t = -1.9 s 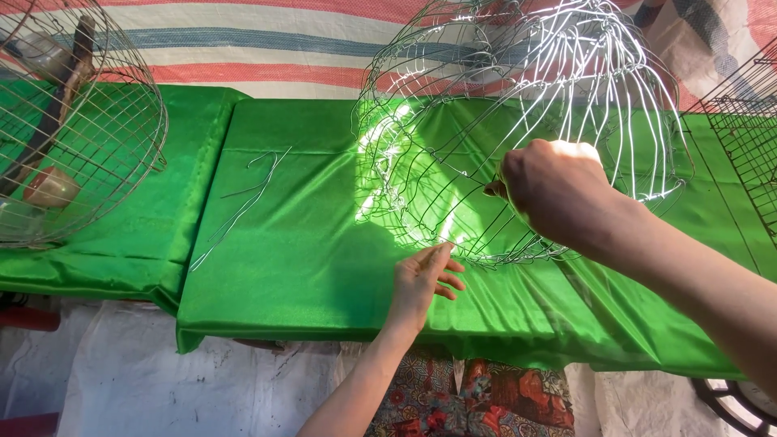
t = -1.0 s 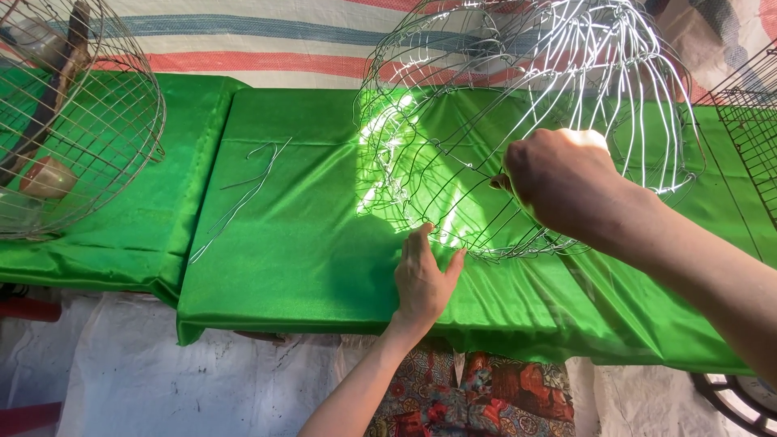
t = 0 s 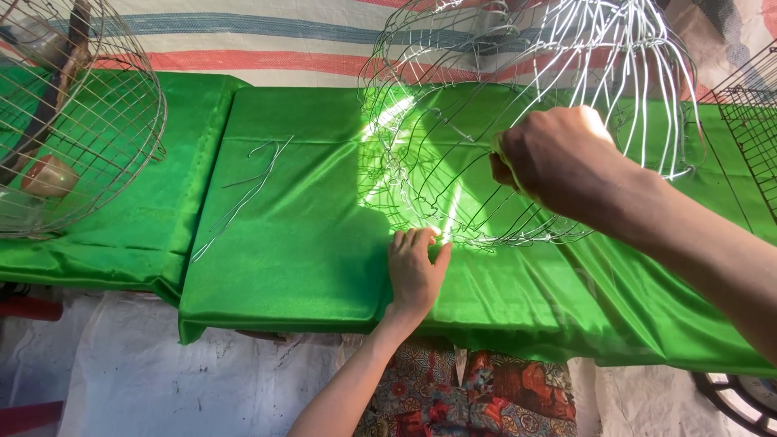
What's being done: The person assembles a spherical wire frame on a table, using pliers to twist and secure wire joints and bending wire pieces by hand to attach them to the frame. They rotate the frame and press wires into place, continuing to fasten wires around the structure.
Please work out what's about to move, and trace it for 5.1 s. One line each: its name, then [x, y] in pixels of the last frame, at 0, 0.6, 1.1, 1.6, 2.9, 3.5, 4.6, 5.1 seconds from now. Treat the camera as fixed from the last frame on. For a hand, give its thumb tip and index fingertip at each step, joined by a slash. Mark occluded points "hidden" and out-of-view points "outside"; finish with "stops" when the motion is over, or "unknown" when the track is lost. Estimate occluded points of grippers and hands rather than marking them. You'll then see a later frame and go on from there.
spherical silver wire frame: [527, 102] [538, 90] [534, 95] [523, 107] [517, 105] [518, 105] [530, 98] [532, 96]
left hand: [451, 247]/[438, 239] [445, 225]/[435, 218] [433, 226]/[433, 230] [432, 242]/[426, 243] [429, 238]/[422, 237] [428, 239]/[424, 232] [434, 231]/[429, 225] [438, 232]/[423, 222]
right hand: [511, 181]/[537, 183] [546, 118]/[562, 138] [549, 128]/[549, 153] [514, 180]/[525, 178] [516, 154]/[434, 143] [494, 152]/[461, 146] [542, 114]/[476, 118] [552, 109]/[483, 117]

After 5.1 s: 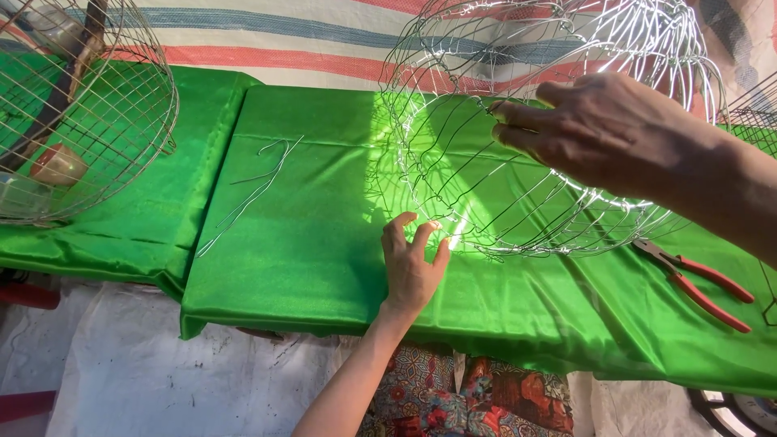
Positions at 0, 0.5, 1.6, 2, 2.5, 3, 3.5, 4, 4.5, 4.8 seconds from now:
spherical silver wire frame: [549, 109] [552, 112] [546, 120] [547, 117] [547, 116] [563, 111] [589, 101] [604, 106] [624, 108] [622, 106]
left hand: [446, 239]/[432, 228] [460, 245]/[427, 210] [427, 232]/[424, 220] [428, 230]/[426, 212] [423, 228]/[412, 214] [420, 208]/[424, 202] [444, 197]/[446, 193] [454, 207]/[456, 194] [472, 208]/[471, 203] [471, 207]/[471, 201]
right hand: [569, 123]/[500, 128] [571, 131]/[504, 133] [547, 157]/[491, 153] [555, 153]/[495, 149] [552, 155]/[491, 149] [617, 131]/[531, 137] [690, 126]/[591, 101] [482, 289]/[503, 234] [476, 282]/[528, 218] [474, 278]/[526, 220]

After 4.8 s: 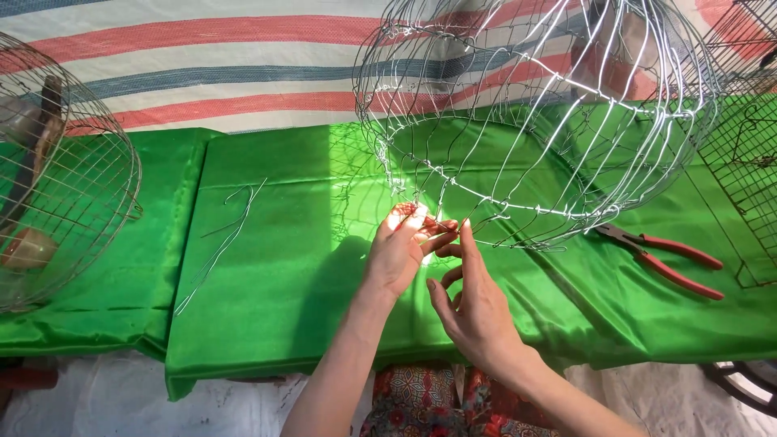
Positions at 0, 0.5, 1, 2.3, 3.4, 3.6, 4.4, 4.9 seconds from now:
spherical silver wire frame: [534, 103] [534, 95] [535, 92] [528, 97] [499, 117] [507, 118] [510, 113] [518, 118]
left hand: [422, 218]/[422, 212] [420, 226]/[419, 208] [423, 214]/[423, 207] [414, 218]/[418, 211] [393, 233]/[400, 228] [394, 233]/[426, 235] [399, 232]/[433, 244] [409, 233]/[432, 245]
right hand: [431, 287]/[467, 223] [427, 280]/[460, 219] [448, 296]/[480, 240] [480, 285]/[515, 230] [449, 300]/[461, 249] [445, 300]/[457, 251] [450, 296]/[462, 248] [456, 307]/[478, 259]

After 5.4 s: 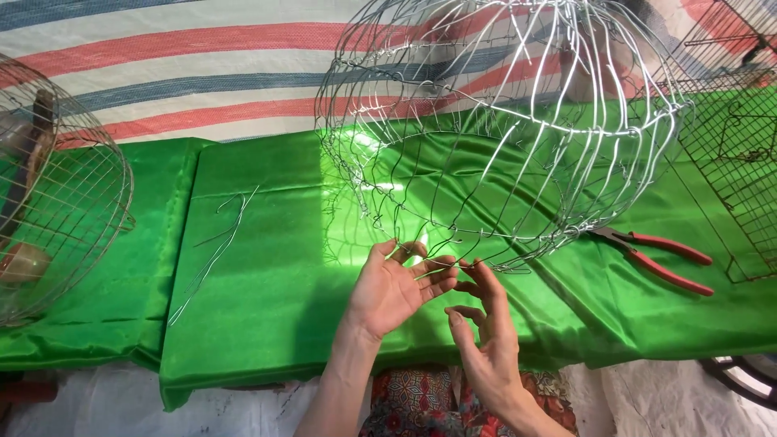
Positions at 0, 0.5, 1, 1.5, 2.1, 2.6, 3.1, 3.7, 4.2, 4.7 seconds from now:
spherical silver wire frame: [498, 121] [483, 114] [482, 110] stops
left hand: [400, 242]/[420, 254] [395, 241]/[410, 254] [397, 239]/[408, 253] [392, 239]/[405, 253] [389, 244]/[404, 255] [392, 241]/[408, 251] [388, 240]/[407, 250] [394, 240]/[414, 250] [398, 242]/[417, 253] [398, 244]/[419, 254]
right hand: [453, 313]/[477, 262] [466, 323]/[487, 271] [481, 303]/[505, 248] [477, 299]/[499, 247] [470, 303]/[489, 251] [472, 298]/[496, 245] [492, 253]/[478, 239] [451, 257]/[452, 237] [450, 251]/[454, 246] [451, 253]/[457, 254]

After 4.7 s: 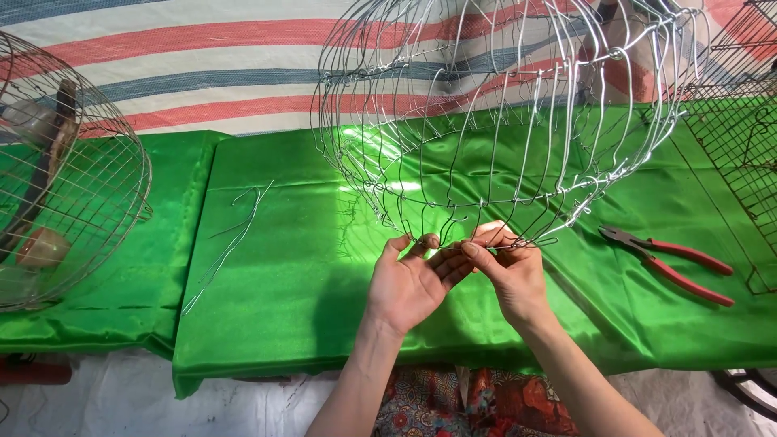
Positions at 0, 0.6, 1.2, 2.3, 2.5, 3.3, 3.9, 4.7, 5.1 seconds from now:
spherical silver wire frame: [503, 100] [501, 97] [502, 97] [503, 103] [500, 100] [498, 101] [497, 104] [490, 111] [473, 101]
left hand: [410, 236]/[431, 247] [409, 235]/[430, 243] [413, 235]/[444, 235] [411, 237]/[448, 236] [410, 237]/[446, 235] [412, 236]/[447, 234] [410, 241]/[442, 239] [395, 242]/[426, 240] [391, 243]/[408, 248]
right hand: [464, 246]/[470, 248] [464, 244]/[466, 241] [470, 245]/[453, 240] [467, 246]/[457, 249] [466, 243]/[469, 248] [469, 241]/[471, 243] [466, 248]/[467, 251] [532, 250]/[509, 239] [515, 262]/[498, 254]

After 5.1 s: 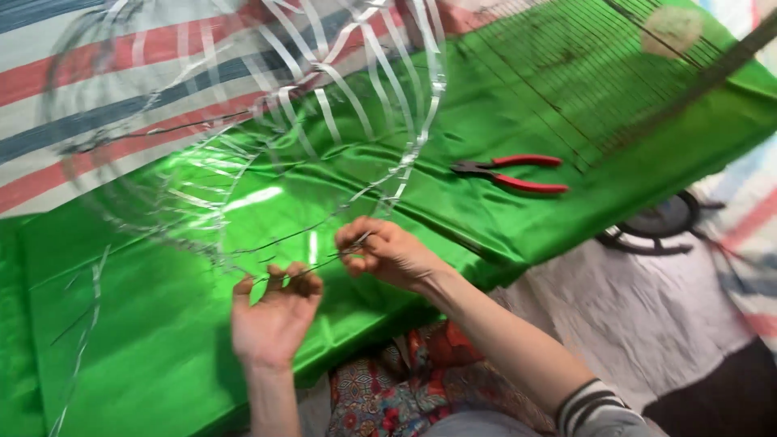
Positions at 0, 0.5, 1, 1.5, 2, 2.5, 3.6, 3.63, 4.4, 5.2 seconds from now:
spherical silver wire frame: [249, 107] [261, 124] [281, 131] [280, 135] [280, 136] [279, 133] [279, 125] [278, 127] [282, 143] [283, 160]
left hand: [247, 277]/[267, 274] [259, 293]/[276, 291] [270, 292]/[285, 295] [266, 298]/[282, 299] [270, 296]/[288, 297] [266, 294]/[283, 295] [263, 293]/[282, 293] [263, 293]/[282, 294] [265, 304]/[284, 300] [173, 359]/[195, 330]
right hand: [361, 242]/[347, 240] [350, 286]/[327, 267] [357, 295]/[337, 272] [323, 306]/[321, 294] [322, 302]/[324, 293] [321, 299]/[328, 293] [319, 298]/[325, 284] [320, 296]/[327, 286] [326, 313]/[322, 297] [255, 185]/[262, 98]

